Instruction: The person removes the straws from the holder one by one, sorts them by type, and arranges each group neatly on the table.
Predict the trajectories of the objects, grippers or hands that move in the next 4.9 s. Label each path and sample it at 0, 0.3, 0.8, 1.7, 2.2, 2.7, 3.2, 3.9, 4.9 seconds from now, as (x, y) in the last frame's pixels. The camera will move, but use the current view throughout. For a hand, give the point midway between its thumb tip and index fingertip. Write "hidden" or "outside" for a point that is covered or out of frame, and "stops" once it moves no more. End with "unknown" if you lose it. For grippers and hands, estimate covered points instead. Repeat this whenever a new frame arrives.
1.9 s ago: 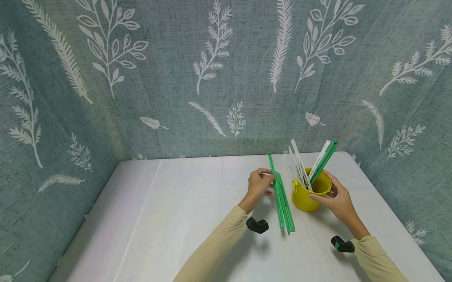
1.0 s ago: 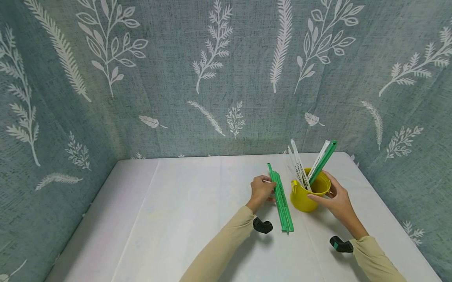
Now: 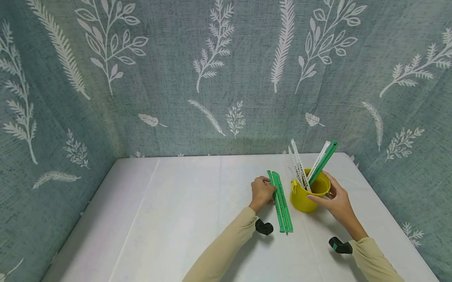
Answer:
green wrapped straw: (324, 164) (324, 164) (324, 164) (324, 164) (324, 164) (324, 164) (324, 164) (327, 160) (327, 173)
left hand: (267, 183) (266, 182) (266, 171) (276, 146) (289, 139) (307, 145) (318, 154) (322, 165) (321, 173)

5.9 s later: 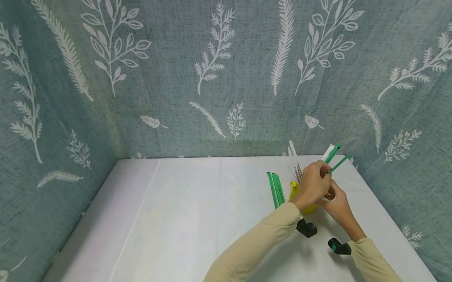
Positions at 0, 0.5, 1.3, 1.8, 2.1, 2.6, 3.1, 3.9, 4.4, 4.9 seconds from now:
green wrapped straw: (330, 172) (322, 169) (324, 152) (313, 153) (306, 157) (295, 161) (283, 168) (271, 177) (270, 183) (269, 190)
left hand: (323, 171) (322, 163) (316, 145) (304, 142) (298, 143) (288, 146) (277, 152) (265, 163) (264, 169) (263, 174)

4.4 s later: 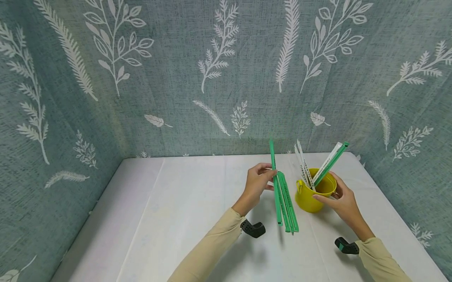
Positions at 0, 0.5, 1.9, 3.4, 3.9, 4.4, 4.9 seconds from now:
green wrapped straw: (275, 182) (275, 187) (277, 195) (279, 202) stops
left hand: (269, 168) (269, 173) (269, 184) (269, 182) (271, 167) (276, 156) (289, 142)

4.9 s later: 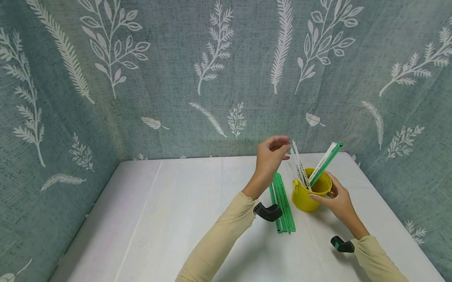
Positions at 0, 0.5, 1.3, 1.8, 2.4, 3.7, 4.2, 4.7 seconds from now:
green wrapped straw: (326, 164) (326, 164) (326, 164) (329, 161) (329, 170) (334, 168) (329, 159) (317, 150)
left hand: (283, 142) (303, 141) (318, 154) (322, 162) (320, 170) (326, 168) (323, 156) (311, 146)

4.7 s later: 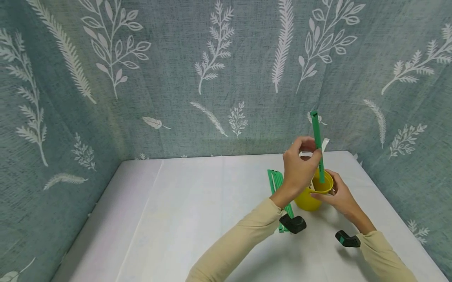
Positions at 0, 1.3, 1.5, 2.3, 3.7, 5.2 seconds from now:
green wrapped straw: (319, 149) (263, 143) (263, 153) (265, 173) (268, 195) (268, 200)
left hand: (312, 145) (259, 145) (257, 148) (258, 161) (259, 184) (266, 182)

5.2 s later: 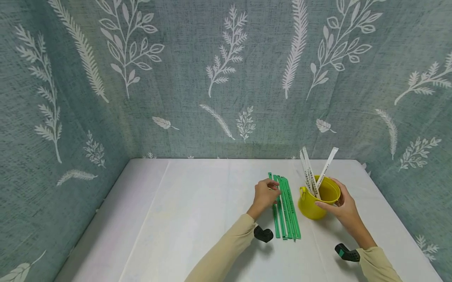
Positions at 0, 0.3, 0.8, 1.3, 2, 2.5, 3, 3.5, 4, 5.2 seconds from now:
green wrapped straw: (274, 206) (284, 191) stops
white wrapped straw: (306, 178) (306, 178) (306, 178) (305, 178) (310, 177) (310, 177) (312, 177) (316, 175) (312, 170) (293, 165)
left hand: (273, 187) (283, 183) (292, 175) (301, 178) (305, 177) (305, 176) (309, 176) (312, 173) (307, 165) (281, 144)

